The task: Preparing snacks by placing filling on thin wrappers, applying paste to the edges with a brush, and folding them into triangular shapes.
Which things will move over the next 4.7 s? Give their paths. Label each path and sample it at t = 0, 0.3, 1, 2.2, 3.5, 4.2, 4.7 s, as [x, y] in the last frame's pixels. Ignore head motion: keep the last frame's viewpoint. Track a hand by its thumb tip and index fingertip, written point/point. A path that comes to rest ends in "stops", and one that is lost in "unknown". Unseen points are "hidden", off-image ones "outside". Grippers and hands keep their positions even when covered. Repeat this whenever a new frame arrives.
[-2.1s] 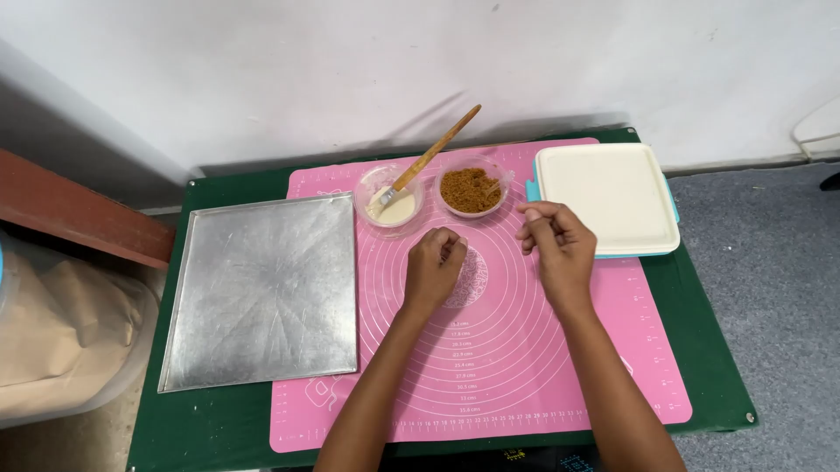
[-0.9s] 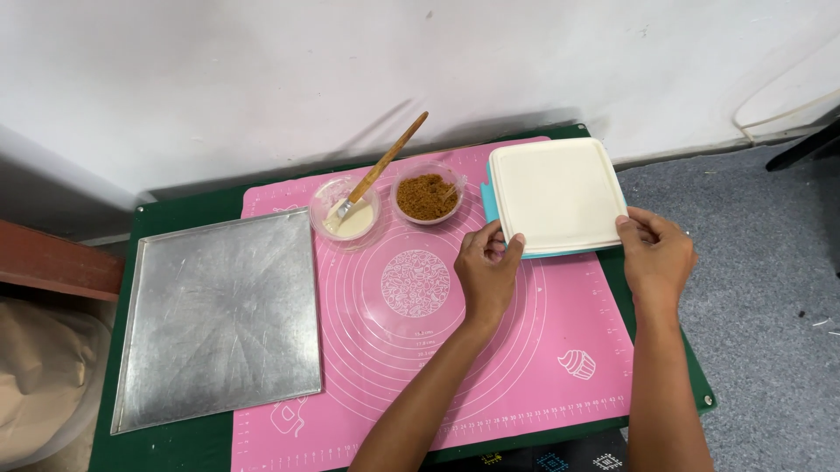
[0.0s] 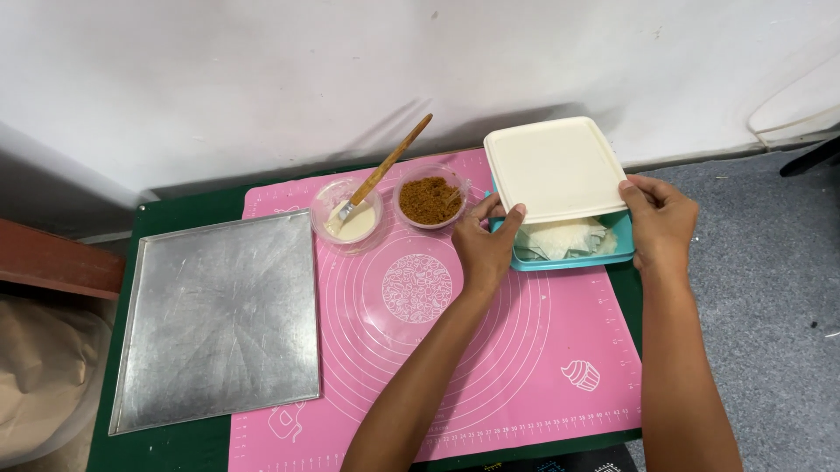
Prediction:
cream plastic lid: [556, 169] [562, 173] [543, 151] [553, 156] stops
left hand: [519, 207]/[505, 192] [528, 206]/[505, 192] [506, 169]/[492, 165] [505, 183]/[507, 169] [522, 232]/[516, 211] [521, 238]/[520, 229] [526, 230]/[527, 223]
right hand: [625, 185]/[626, 180] [634, 189]/[633, 187] [612, 149]/[608, 158] [627, 167]/[617, 161] [569, 230]/[569, 214] [561, 236]/[572, 216] [565, 224]/[568, 214]

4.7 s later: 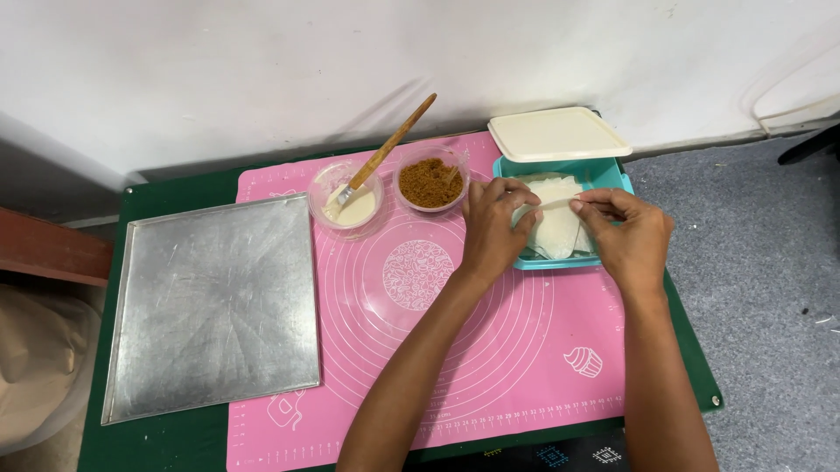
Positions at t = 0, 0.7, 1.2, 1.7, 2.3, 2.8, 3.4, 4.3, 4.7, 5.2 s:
thin triangular pastry wrapper: [555, 208] [509, 214] [395, 302] [393, 282] [400, 283] stops
small clear plastic spoon: hidden hidden hidden [446, 169] [446, 169] [446, 169] [446, 169] [445, 178] [446, 185] [436, 190]
left hand: [535, 214]/[536, 207] [492, 210]/[492, 201] [397, 304]/[392, 274] [386, 287]/[385, 281] [389, 294]/[381, 298] [386, 291]/[381, 296] [383, 270]/[386, 272] [411, 216]/[417, 215] stops
right hand: [575, 208]/[579, 197] [522, 211]/[531, 189] [411, 294]/[399, 288] [414, 273]/[413, 241] [422, 269]/[414, 249] [422, 271]/[420, 254] [429, 249]/[427, 237] [452, 169]/[449, 157] [464, 176]/[463, 172] [459, 179]/[459, 175]

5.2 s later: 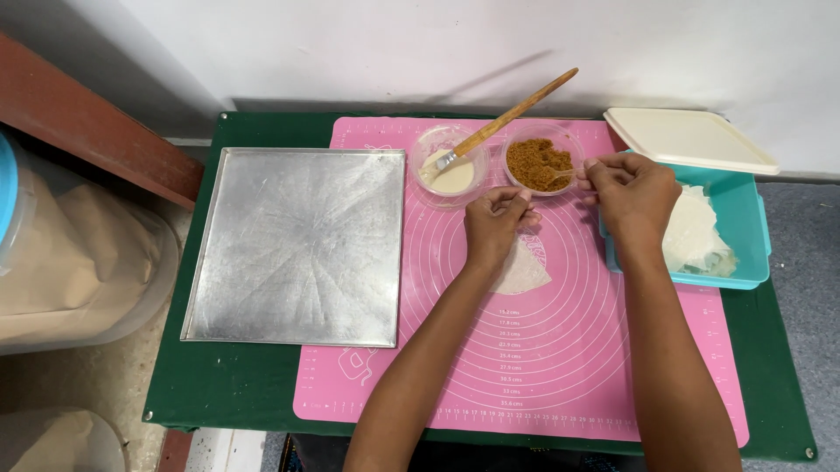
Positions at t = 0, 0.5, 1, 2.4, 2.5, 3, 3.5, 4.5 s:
small clear plastic spoon: [562, 173] [567, 172] [577, 173] [540, 256] [536, 263] [530, 264] stops
left hand: [527, 193]/[528, 191] [526, 191]/[526, 190] [528, 192]/[527, 192] [492, 241]/[497, 229] [489, 250]/[499, 239] [490, 268]/[496, 258] stops
right hand: [593, 166]/[591, 162] [598, 164]/[599, 162] [605, 166]/[606, 171] [571, 242]/[576, 238] [560, 254]/[565, 251] [556, 255]/[558, 248] stops

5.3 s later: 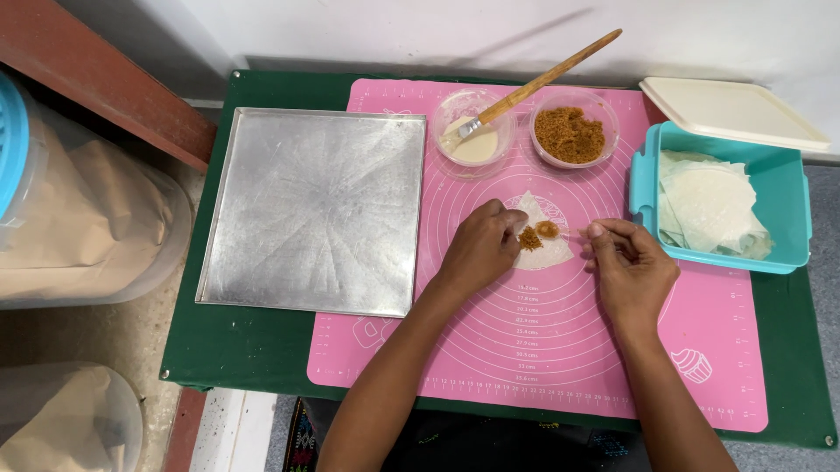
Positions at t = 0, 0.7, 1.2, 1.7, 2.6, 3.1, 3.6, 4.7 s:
small clear plastic spoon: [563, 232] [608, 183] [606, 139] [618, 127] hidden hidden hidden [622, 145]
wooden-handled brush: [535, 84] [535, 84] [535, 84] [535, 84] [552, 109] [643, 121] [663, 148] [641, 203]
left hand: [512, 242]/[523, 229] [513, 205]/[520, 195] [551, 205]/[555, 157] [519, 179]/[519, 174] [459, 158]/[468, 173] [462, 160]/[466, 178] [479, 184]/[478, 183] [509, 222]/[501, 219]
right hand: [596, 227]/[598, 221] [653, 178]/[651, 181] [629, 134]/[634, 131] [631, 119]/[641, 113] [561, 92]/[559, 112] [664, 105]/[651, 117] [694, 134]/[672, 145] [656, 192]/[648, 194]

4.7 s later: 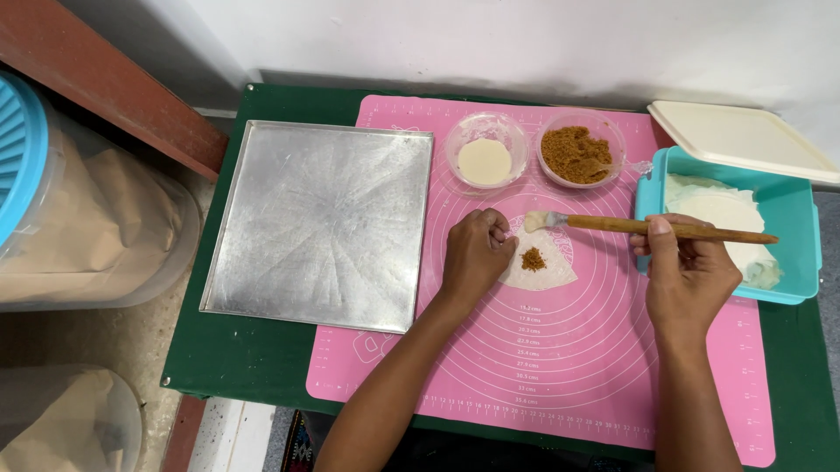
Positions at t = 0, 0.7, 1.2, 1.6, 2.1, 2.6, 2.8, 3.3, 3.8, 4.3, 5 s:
wooden-handled brush: [646, 228] [657, 231] [670, 232] [676, 227] [586, 151] [550, 135] stops
left hand: [513, 241]/[506, 238] [511, 241]/[504, 239] [511, 242]/[504, 240] [510, 241]/[503, 239] [503, 232]/[483, 194] [505, 236]/[491, 205] [508, 239]/[501, 222] [504, 240]/[514, 231] [503, 240]/[510, 232] [521, 276]/[518, 273] [530, 280]/[527, 270]
right hand: [660, 217]/[652, 219] [671, 220]/[661, 222] [684, 220]/[676, 224] [691, 218]/[678, 223] [615, 139]/[594, 154] [568, 124]/[562, 135] [570, 135]/[567, 143] [510, 277]/[513, 272] [518, 275]/[519, 276] [548, 283]/[547, 287] [545, 287]/[555, 285]

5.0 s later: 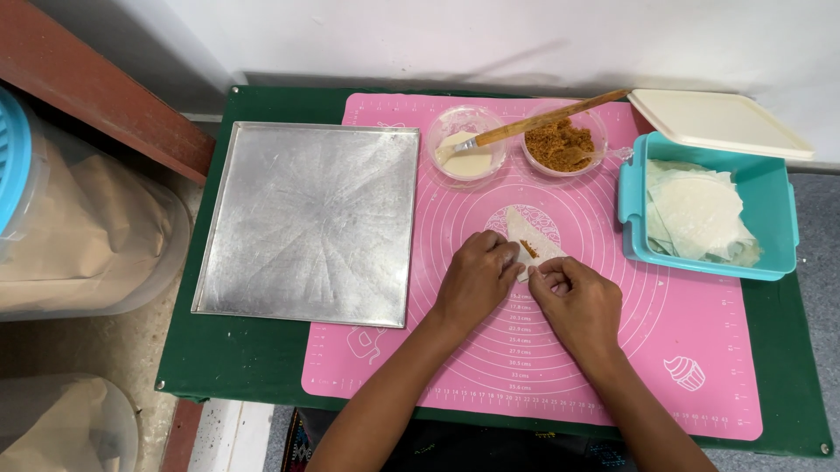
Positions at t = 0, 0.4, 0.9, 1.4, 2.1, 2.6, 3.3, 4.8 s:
left hand: [519, 267]/[515, 257] [516, 265]/[517, 264] [523, 276]/[518, 265] [521, 280]/[516, 265] [518, 283]/[510, 282] [515, 270]/[510, 273] [519, 272]/[510, 273] [515, 265]/[507, 262]
right hand: [533, 273]/[543, 270] [563, 263]/[578, 253] [554, 266]/[562, 262] [538, 274]/[531, 270] [552, 276]/[536, 271] [538, 285]/[535, 271] [532, 265]/[521, 244] [543, 265]/[549, 266]

